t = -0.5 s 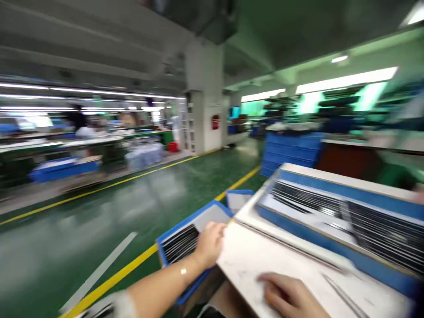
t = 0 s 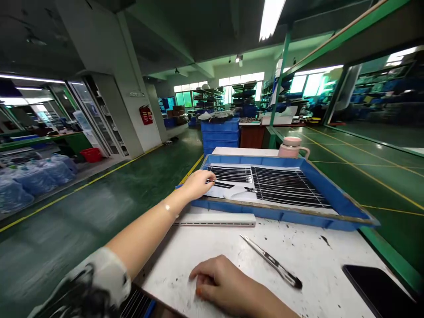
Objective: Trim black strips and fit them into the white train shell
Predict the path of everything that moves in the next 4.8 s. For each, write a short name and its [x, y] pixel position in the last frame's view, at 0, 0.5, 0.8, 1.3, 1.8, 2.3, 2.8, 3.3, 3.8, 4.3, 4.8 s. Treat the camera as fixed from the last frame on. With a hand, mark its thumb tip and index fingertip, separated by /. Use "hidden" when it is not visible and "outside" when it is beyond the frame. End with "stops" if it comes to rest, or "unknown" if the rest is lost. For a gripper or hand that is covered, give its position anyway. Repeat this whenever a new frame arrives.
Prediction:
thin black strip: hidden hidden hidden [225, 143] [254, 211] [239, 219] [237, 221] [252, 204] [252, 202] [247, 203] [247, 204]
left hand: [213, 184]/[213, 182] [226, 190]/[226, 185] [225, 189]/[225, 185] [214, 159]/[214, 163] [232, 218]/[227, 228] [227, 226]/[224, 233] [226, 229]/[225, 234] [210, 209]/[213, 203] [209, 204]/[209, 193] [203, 195]/[204, 194] [203, 200]/[204, 194]
right hand: [191, 295]/[191, 286] [194, 290]/[191, 280] [194, 288]/[192, 281] [193, 289]/[193, 282] [276, 202]/[271, 197] [259, 209]/[256, 213] [257, 211]/[254, 215] [296, 196]/[291, 200] [294, 197]/[291, 203] [289, 199]/[287, 206] [281, 202]/[283, 211]

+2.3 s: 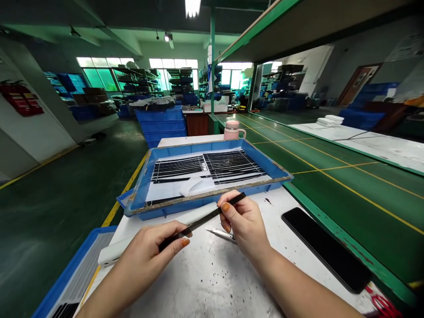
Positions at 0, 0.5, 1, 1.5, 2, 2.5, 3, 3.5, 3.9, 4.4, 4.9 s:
white train shell with red stripe: [167, 232] [167, 232] [167, 232] [167, 232] [167, 232] [167, 232] [167, 232] [167, 232] [167, 232] [178, 226] [183, 234]
thin black strip: [202, 221] [200, 224] [213, 196] [212, 195] [208, 197] [208, 199] [206, 200] [181, 223] [198, 224] [195, 245] [197, 247]
left hand: [190, 236]/[189, 244] [189, 241]/[189, 245] [163, 225]/[167, 212] [159, 218]/[157, 201] [145, 209]/[148, 207] [145, 220]/[146, 209] [146, 223]/[142, 214] [135, 225]/[133, 217] [144, 222]/[145, 206] [125, 253]/[127, 242] [136, 239]/[149, 231]
right hand: [222, 202]/[219, 206] [221, 204]/[218, 209] [251, 174]/[247, 180] [248, 176]/[247, 182] [243, 179]/[244, 185] [238, 183]/[241, 191] [239, 183]/[241, 190] unknown

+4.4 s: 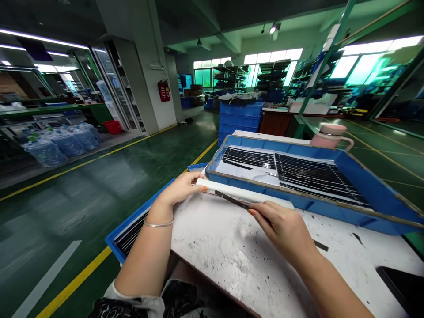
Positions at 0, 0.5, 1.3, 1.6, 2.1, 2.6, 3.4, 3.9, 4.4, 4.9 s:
white train shell with red stripe: [242, 194] [244, 201] [250, 205] [252, 204] [277, 185] [276, 197] [265, 186] [262, 185] [254, 177] [245, 194]
thin black strip: [255, 211] [259, 212] [262, 212] [265, 213] [279, 185] [279, 199] [274, 188] [280, 187] [265, 179] [262, 199]
left hand: [208, 188]/[208, 184] [222, 181]/[224, 184] [227, 190]/[227, 187] [228, 193]/[225, 186] [219, 178]/[216, 173] [228, 185]/[224, 177] [218, 178]/[214, 171] unknown
right hand: [253, 211]/[253, 210] [254, 210]/[259, 215] unknown

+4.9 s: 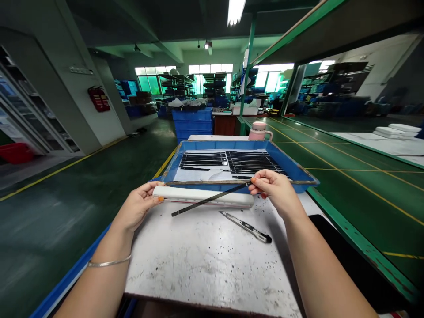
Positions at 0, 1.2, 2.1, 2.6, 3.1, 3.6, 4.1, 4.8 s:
thin black strip: [215, 197] [192, 193] [191, 198] [68, 270] [168, 302] outside outside outside
left hand: [167, 196]/[164, 184] [142, 197]/[151, 191] [148, 202]/[153, 196] [66, 244]/[71, 241] [165, 304]/outside outside outside outside
right hand: [251, 176]/[251, 178] [230, 189]/[233, 189] [224, 193]/[227, 196] [233, 196]/[237, 195] [239, 234]/[239, 224] [288, 234]/[283, 222] outside outside

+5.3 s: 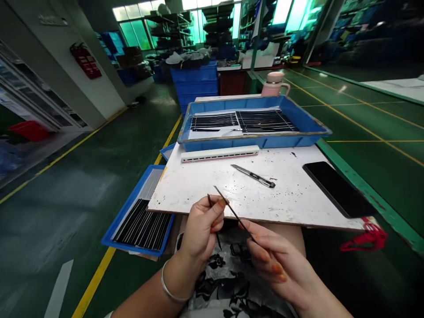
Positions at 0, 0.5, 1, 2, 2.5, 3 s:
thin black strip: [237, 218] [229, 209] [224, 210] [276, 247] [264, 281] [277, 270]
left hand: [227, 199]/[225, 202] [218, 190]/[218, 193] [216, 188]/[219, 190] [273, 220]/[278, 231] [274, 252]/[274, 252] [278, 260]/[271, 245]
right hand: [255, 237]/[243, 226] [243, 216]/[231, 225] [234, 221]/[229, 230] [269, 265]/[268, 270] [258, 289]/[262, 286] [279, 293]/[284, 291]

